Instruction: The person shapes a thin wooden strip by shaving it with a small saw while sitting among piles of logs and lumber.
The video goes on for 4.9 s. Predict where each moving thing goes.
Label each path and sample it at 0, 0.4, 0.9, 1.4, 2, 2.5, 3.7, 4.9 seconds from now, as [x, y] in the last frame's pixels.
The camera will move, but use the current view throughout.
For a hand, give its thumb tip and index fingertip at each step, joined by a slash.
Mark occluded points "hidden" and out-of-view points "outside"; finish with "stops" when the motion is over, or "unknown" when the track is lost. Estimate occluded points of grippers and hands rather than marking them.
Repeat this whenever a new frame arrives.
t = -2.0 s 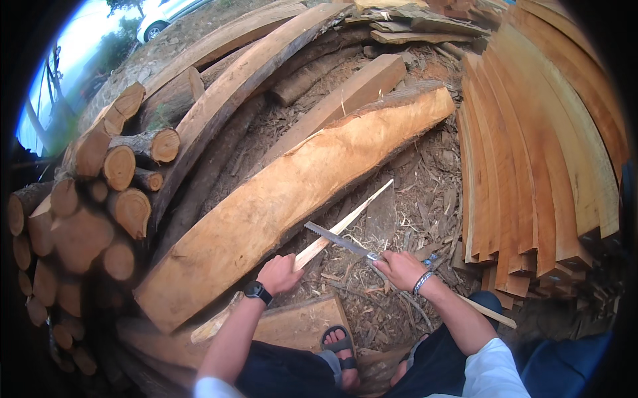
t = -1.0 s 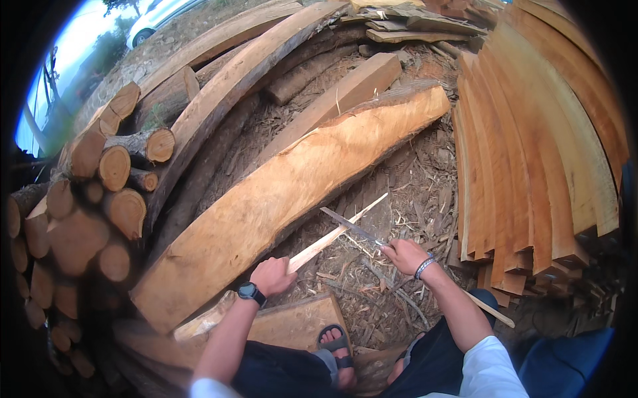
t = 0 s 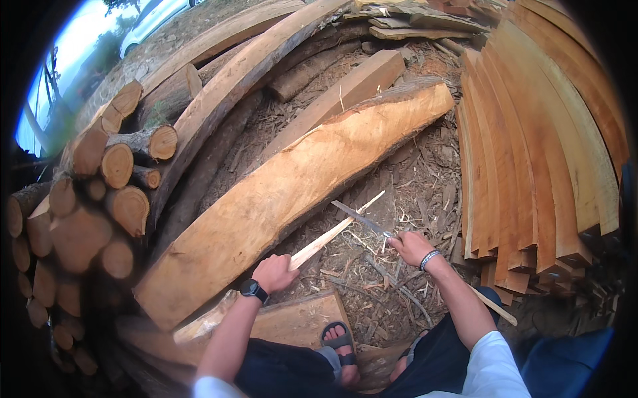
small saw with long wooden handle: [391, 237] [392, 235] [387, 244] [386, 243] [390, 238] [381, 252] [374, 256] [382, 246]
right hand: [384, 244]/[397, 251] [384, 244]/[397, 249] [386, 244]/[398, 250] [386, 245]/[398, 250] [384, 245]/[396, 249] [382, 250]/[394, 255] [375, 253]/[389, 259] [382, 246]/[394, 254]

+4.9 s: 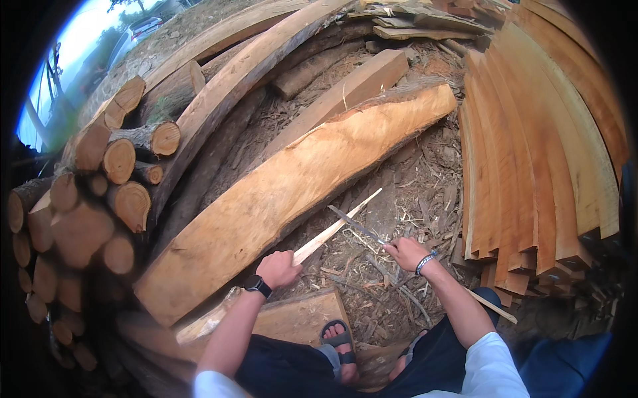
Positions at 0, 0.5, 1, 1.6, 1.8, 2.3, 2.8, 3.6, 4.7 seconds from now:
small saw with long wooden handle: [386, 244] [401, 232] [384, 249] [381, 259] [390, 241] [382, 255] [378, 252] [389, 240] [380, 250]

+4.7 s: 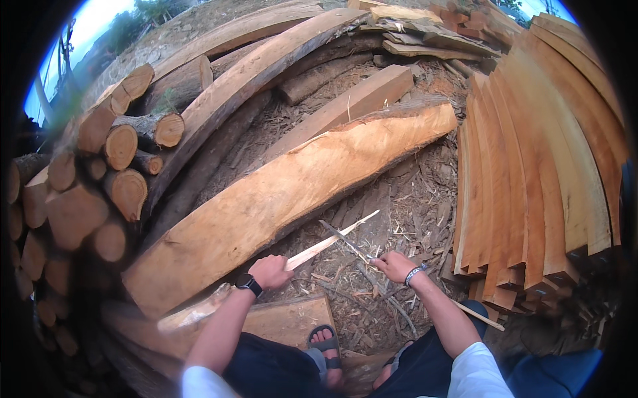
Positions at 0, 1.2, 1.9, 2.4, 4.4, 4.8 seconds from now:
thin tapered pale wooden strip: [292, 263] [297, 262] [291, 262] [293, 262] [277, 265] [278, 267]
small saw with long wooden handle: [373, 260] [387, 246] [377, 255] [400, 238] [379, 247] [366, 262]
left hand: [291, 273]/[279, 271] [294, 273]/[284, 269] [291, 272]/[280, 269] [289, 272]/[278, 269] [278, 276]/[265, 272] [279, 279]/[265, 276]
right hand: [374, 257]/[385, 264] [380, 252]/[391, 259] [380, 253]/[392, 261] [389, 244]/[399, 253] [377, 252]/[389, 261] [371, 261]/[383, 268]

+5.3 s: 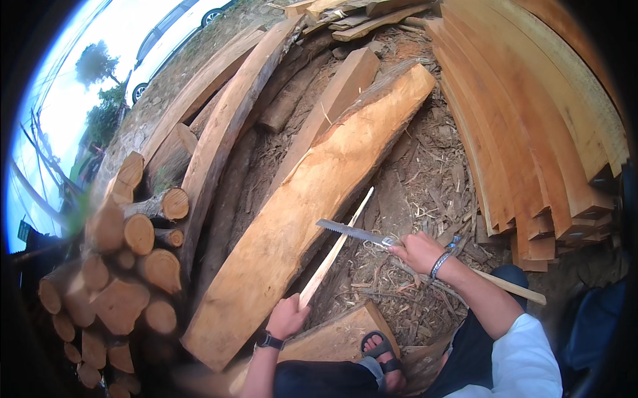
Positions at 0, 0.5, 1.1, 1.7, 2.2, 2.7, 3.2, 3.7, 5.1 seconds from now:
small saw with long wooden handle: [392, 244] [381, 266] [399, 238] [406, 229] [386, 263] [387, 260] [393, 252] [381, 275] [384, 269]
right hand: [388, 254]/[404, 258] [385, 261]/[404, 267] [396, 246]/[413, 251] [402, 237]/[419, 245] [386, 268]/[402, 269] [387, 262]/[403, 262] [388, 262]/[406, 263] [383, 271]/[401, 273] [382, 271]/[401, 273]

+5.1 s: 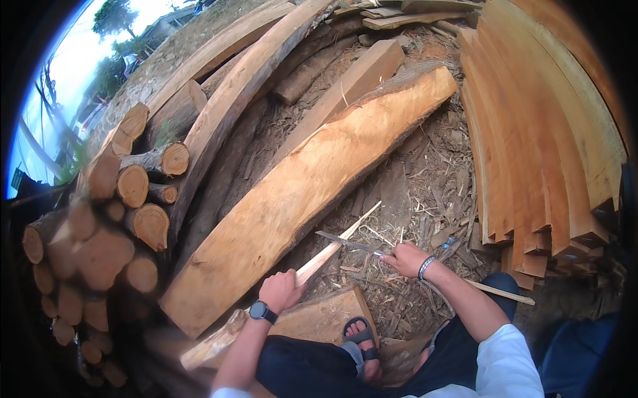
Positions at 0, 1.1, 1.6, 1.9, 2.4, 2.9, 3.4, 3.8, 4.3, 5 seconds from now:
small saw with long wooden handle: [383, 255] [391, 242] [388, 247] [396, 241] [387, 250] [404, 229] [383, 251] [374, 270] [394, 237] [390, 243]
right hand: [381, 257]/[398, 262] [387, 248]/[403, 254] [388, 248]/[403, 252] [390, 245]/[406, 251] [389, 249]/[405, 252] [397, 238]/[412, 244] [384, 253]/[401, 258] [377, 267]/[394, 270] [386, 249]/[403, 255] [392, 240]/[408, 245]

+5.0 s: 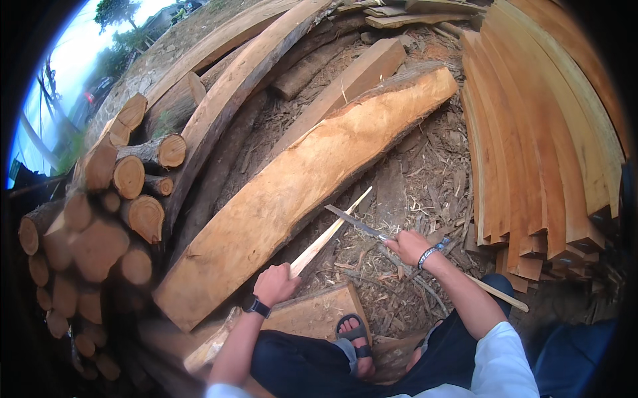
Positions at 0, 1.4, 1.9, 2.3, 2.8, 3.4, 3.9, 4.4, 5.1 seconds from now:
small saw with long wooden handle: [387, 239] [378, 248] [377, 249] [369, 262] [382, 241] [386, 238] [380, 249] [386, 240] [376, 258]
right hand: [389, 237]/[405, 242] [375, 254]/[392, 261] [374, 255]/[391, 261] [372, 258]/[389, 264] [380, 247]/[397, 253] [380, 248]/[397, 254] [380, 253]/[395, 255] [386, 243]/[402, 248] [376, 258]/[395, 263]

